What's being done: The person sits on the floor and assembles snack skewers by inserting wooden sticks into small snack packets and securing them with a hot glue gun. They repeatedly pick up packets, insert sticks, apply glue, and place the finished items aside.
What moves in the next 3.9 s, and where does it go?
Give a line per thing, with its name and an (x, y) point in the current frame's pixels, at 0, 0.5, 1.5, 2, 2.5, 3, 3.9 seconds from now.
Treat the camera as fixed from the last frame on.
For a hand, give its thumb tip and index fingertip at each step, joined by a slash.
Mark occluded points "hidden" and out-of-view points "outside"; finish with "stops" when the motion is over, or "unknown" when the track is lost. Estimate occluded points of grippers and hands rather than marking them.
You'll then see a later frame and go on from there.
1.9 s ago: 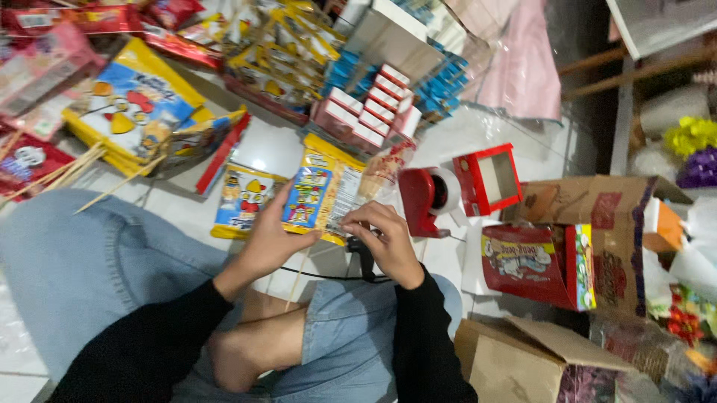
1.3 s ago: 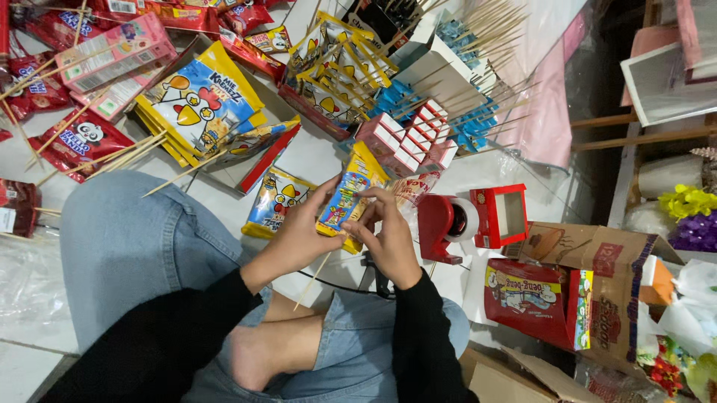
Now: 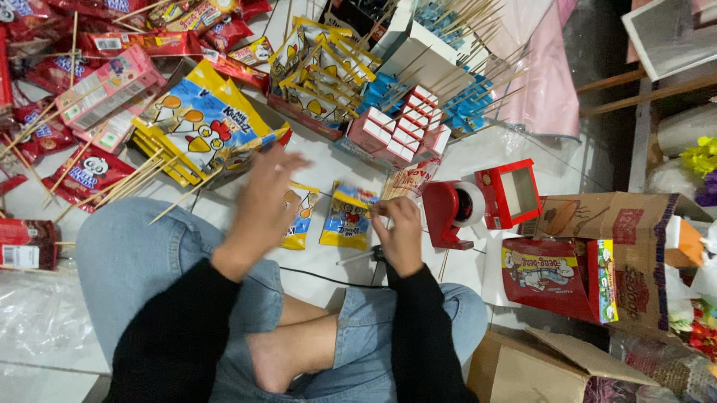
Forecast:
yellow and blue snack packet: (356, 198) (359, 222) (356, 221) (344, 212) (341, 205) (335, 201) (363, 204)
left hand: (297, 192)/(310, 162) (358, 223)/(358, 217) (358, 231)/(349, 224) (350, 210)/(345, 214) (316, 184)/(326, 198) (307, 174)/(317, 189) (342, 205)/(304, 172)
right hand: (373, 215)/(376, 210) (370, 223)/(383, 211) (361, 225)/(374, 212) (345, 227)/(348, 212) (336, 231)/(324, 216) (354, 223)/(351, 219) (367, 225)/(378, 213)

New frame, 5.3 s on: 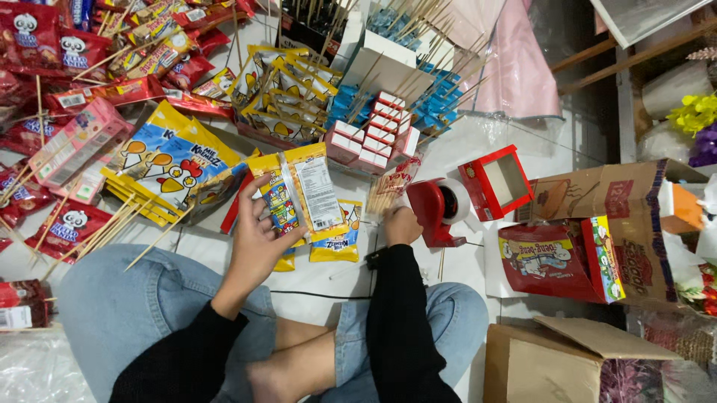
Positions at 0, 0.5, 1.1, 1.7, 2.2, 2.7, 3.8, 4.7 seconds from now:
yellow and blue snack packet: (298, 194) (303, 196) (300, 194) (299, 195) (300, 201) (300, 195) (321, 216) (318, 214)
black hot glue gun: (373, 260) (373, 260) (373, 260) (373, 260) (373, 260) (382, 259) (362, 243) (354, 254)
wooden skewer stick: hidden hidden hidden (388, 289) (322, 264) (320, 266) (320, 235) (316, 234)
left hand: (307, 234)/(267, 174) (311, 243)/(276, 176) (305, 238)/(268, 172) (309, 233)/(280, 181) (320, 247)/(280, 182) (316, 246)/(273, 172) (316, 261)/(305, 191) (312, 258)/(302, 188)
right hand: (389, 211)/(394, 218) (387, 216)/(389, 220) (397, 221)/(400, 225) (397, 309)/(392, 295) (331, 307)/(329, 301) (384, 278)/(400, 261) (355, 260)/(353, 277) (351, 270)/(346, 276)

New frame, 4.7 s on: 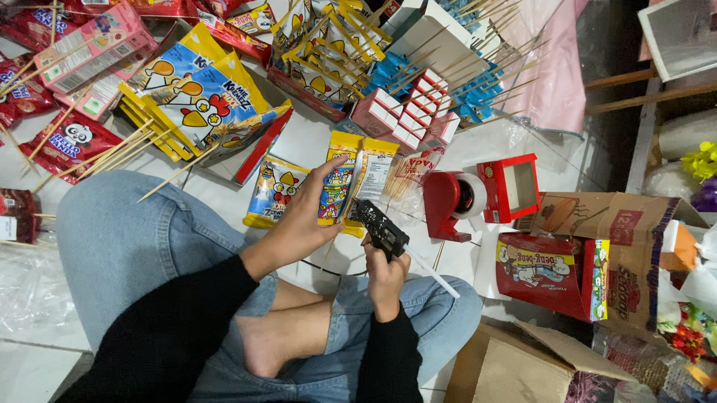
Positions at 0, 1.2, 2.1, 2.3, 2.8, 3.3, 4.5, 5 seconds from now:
yellow and blue snack packet: (355, 181) (350, 179) (348, 168) (350, 170) (348, 170) (342, 180) (368, 214) (365, 214)
black hot glue gun: (381, 229) (395, 246) (377, 249) stops
wooden skewer stick: (350, 201) (344, 201) (349, 221) (351, 221) (347, 223) (342, 229) (343, 274) (357, 262)
left hand: (339, 226)/(345, 152) (338, 224)/(337, 145) (354, 219)/(325, 143) (350, 208)/(327, 145) (342, 199)/(325, 146) (349, 210)/(321, 161) (363, 240)/(357, 183) (367, 243)/(350, 180)
right hand: (369, 244)/(362, 250) (382, 257)/(381, 255) (352, 256)/(346, 245) (352, 255)/(349, 245) (348, 258)/(346, 247) (341, 269)/(338, 262) (381, 189)/(431, 174) (475, 227)/(474, 220)

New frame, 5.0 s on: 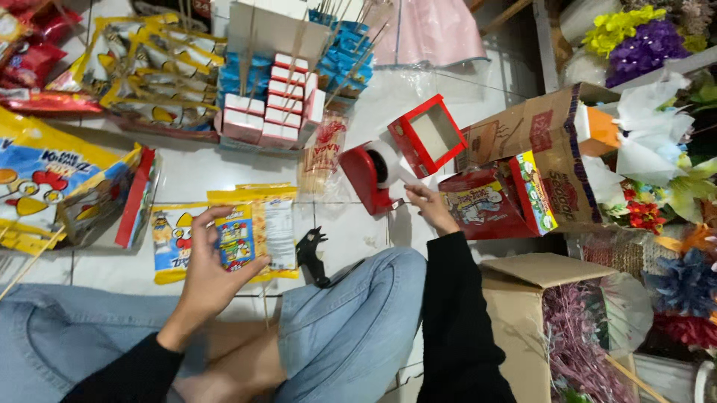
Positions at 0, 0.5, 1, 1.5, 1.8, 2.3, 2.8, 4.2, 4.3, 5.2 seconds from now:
yellow and blue snack packet: (253, 234) (253, 230) (253, 233) (262, 238) (272, 246) (263, 253) (274, 252) (261, 231) (263, 232) (258, 231)
wooden skewer stick: (263, 285) (270, 279) (269, 281) (268, 288) (259, 303) (229, 319) (240, 316) (263, 282) (264, 284) (226, 313)
piece of clear tape: hidden (394, 201) (396, 209) (399, 209) (323, 238) (264, 236) hidden hidden hidden hidden
piece of clear tape: hidden hidden hidden hidden hidden hidden hidden (397, 208) (397, 209) (252, 261)
left hand: (266, 262)/(223, 206) (268, 253)/(232, 212) (270, 256)/(229, 204) (269, 263)/(231, 210) (271, 270)/(246, 213) (264, 285)/(248, 219) (267, 280)/(254, 220) (270, 271)/(251, 210) (269, 271)/(252, 210) (257, 278)/(238, 209)
right hand: (405, 193)/(404, 187) (397, 200)/(397, 202) (398, 216)/(400, 216) (403, 217)/(406, 215) (320, 238)/(319, 236) (258, 245)/(271, 236) (266, 254)/(298, 201) (398, 215)/(400, 216) (397, 214)/(399, 215) (256, 264)/(246, 262)

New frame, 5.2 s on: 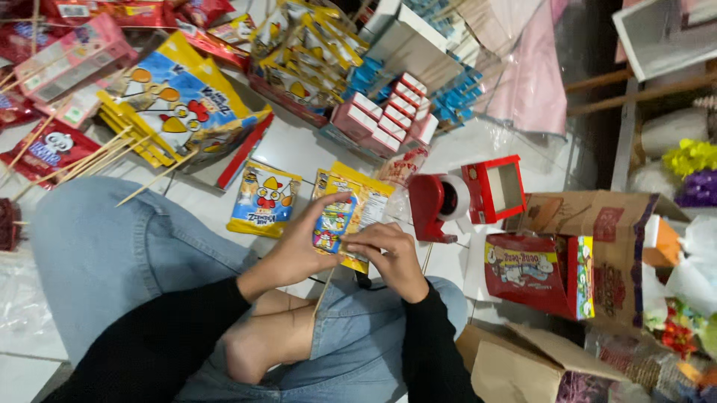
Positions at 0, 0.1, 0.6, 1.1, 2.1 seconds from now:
yellow and blue snack packet: (351, 217) (347, 216) (348, 216) (303, 136) (164, 90)
wooden skewer stick: (328, 280) (323, 281) (309, 283) (256, 260) (146, 212)
left hand: (342, 259)/(348, 192) (339, 260)/(347, 194) (331, 258)/(345, 193) (293, 199)/(255, 111) (226, 154)/(250, 123)
right hand: (348, 246)/(342, 241) (343, 246)/(337, 239) (338, 245)/(360, 214) (373, 226)/(391, 218) (344, 218)/(344, 203)

